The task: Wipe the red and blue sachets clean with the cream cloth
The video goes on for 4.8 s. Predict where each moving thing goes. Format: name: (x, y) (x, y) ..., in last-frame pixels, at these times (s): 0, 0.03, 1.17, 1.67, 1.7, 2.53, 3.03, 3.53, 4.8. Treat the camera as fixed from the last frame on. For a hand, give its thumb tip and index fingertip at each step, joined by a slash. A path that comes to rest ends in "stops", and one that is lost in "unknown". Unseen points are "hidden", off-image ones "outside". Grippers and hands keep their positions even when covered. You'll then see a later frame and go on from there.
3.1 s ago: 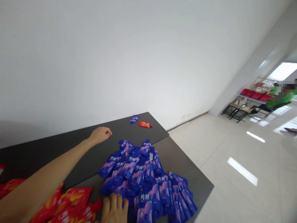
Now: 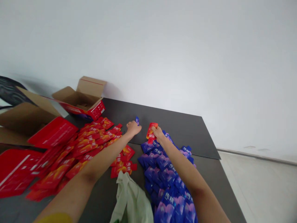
red sachet: (151, 132) (150, 133) outside outside outside outside outside outside outside
blue sachet: (137, 121) (137, 120) (134, 129) stops
cream cloth: (131, 201) (131, 201) (131, 201) (133, 212) (133, 212) (118, 206) (115, 214) (112, 220) (108, 222)
left hand: (140, 128)/(139, 125) (141, 128)/(139, 125) (106, 180)/(108, 175) (96, 194)/(100, 188) (96, 194)/(100, 188) (103, 202)/(106, 199) (104, 208)/(105, 208) (108, 206)/(109, 205) outside
right hand: (149, 126)/(149, 127) (149, 126)/(148, 127) (116, 215)/(137, 186) (123, 211)/(130, 196) (123, 211)/(130, 196) (101, 214)/(115, 204) outside/(113, 209) outside/(111, 216) outside/(103, 213)

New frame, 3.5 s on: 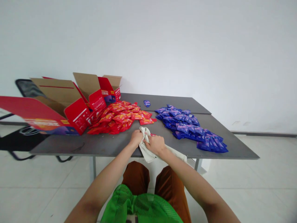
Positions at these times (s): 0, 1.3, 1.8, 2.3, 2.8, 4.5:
red sachet: (152, 135) (151, 128) (151, 129) (151, 130) (148, 135) hidden
cream cloth: (148, 147) (147, 147) (146, 145) (149, 146) (159, 145) (163, 147)
left hand: (145, 132)/(146, 131) (138, 146)/(140, 146) (134, 150)/(145, 145) (130, 152)/(144, 143) (149, 140)/(144, 139) (122, 111)/(123, 112)
right hand: (145, 140)/(149, 138) (143, 137)/(144, 135) (145, 141)/(140, 134) (153, 142)/(142, 137) (160, 142)/(151, 136) (168, 144)/(159, 134)

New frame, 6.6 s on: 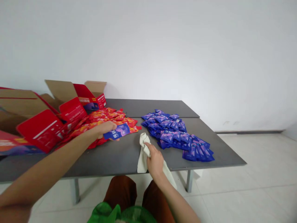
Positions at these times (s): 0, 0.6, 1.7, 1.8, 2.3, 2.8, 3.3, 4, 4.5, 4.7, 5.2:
blue sachet: (118, 131) (120, 155) hidden hidden hidden (123, 144) (130, 154) (127, 153) (126, 153) (127, 154) (129, 157)
cream cloth: (147, 157) (139, 168) (127, 171) (126, 172) (131, 167) (123, 168) (156, 155) (133, 171) (137, 180) (131, 175) (149, 178)
left hand: (120, 129)/(119, 130) (120, 152)/(123, 151) unknown
right hand: (153, 157)/(146, 143) (127, 150)/(130, 141) (116, 160)/(113, 150) (115, 165)/(112, 154) (119, 151)/(116, 143) (123, 177)/(117, 164) (160, 143)/(159, 142) (113, 159)/(115, 147) (125, 171)/(119, 163) (116, 159)/(114, 150) (154, 181)/(138, 164)

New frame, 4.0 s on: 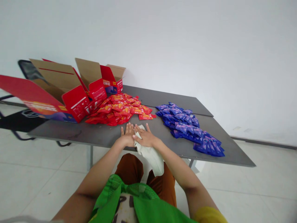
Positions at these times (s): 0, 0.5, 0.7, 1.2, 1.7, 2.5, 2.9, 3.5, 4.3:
blue sachet: (142, 137) (139, 137) (140, 138) (143, 141) (138, 143) (136, 126) (139, 130) (187, 116) hidden
cream cloth: (149, 151) (154, 158) (148, 153) (162, 159) (165, 132) (152, 139) (152, 139) (152, 139) (155, 138)
left hand: (137, 144)/(132, 127) (139, 150)/(134, 126) (137, 149)/(137, 127) (140, 150)/(139, 126) (134, 154)/(142, 134) (135, 128)/(135, 128) (136, 129)/(134, 132) (141, 126)/(143, 123) (145, 136)/(151, 132)
right hand: (133, 138)/(133, 128) (145, 148)/(138, 142) (136, 138)/(133, 131) (166, 163)/(154, 146) (177, 121)/(182, 111) (149, 139)/(155, 116) (144, 133)/(147, 129) (192, 111)/(190, 117) (181, 116)/(179, 115)

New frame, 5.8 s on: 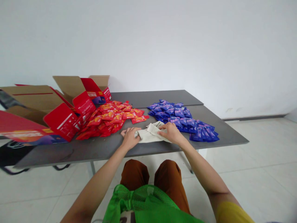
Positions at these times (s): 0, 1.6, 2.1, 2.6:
cream cloth: (152, 133) (145, 101) (139, 128) (137, 128)
left hand: (138, 135)/(141, 129) (105, 78)/(106, 79) (112, 140)/(118, 136) (120, 118)/(116, 112)
right hand: (158, 132)/(159, 130) (168, 73)/(167, 83) (160, 120)/(158, 124) (152, 109)/(152, 107)

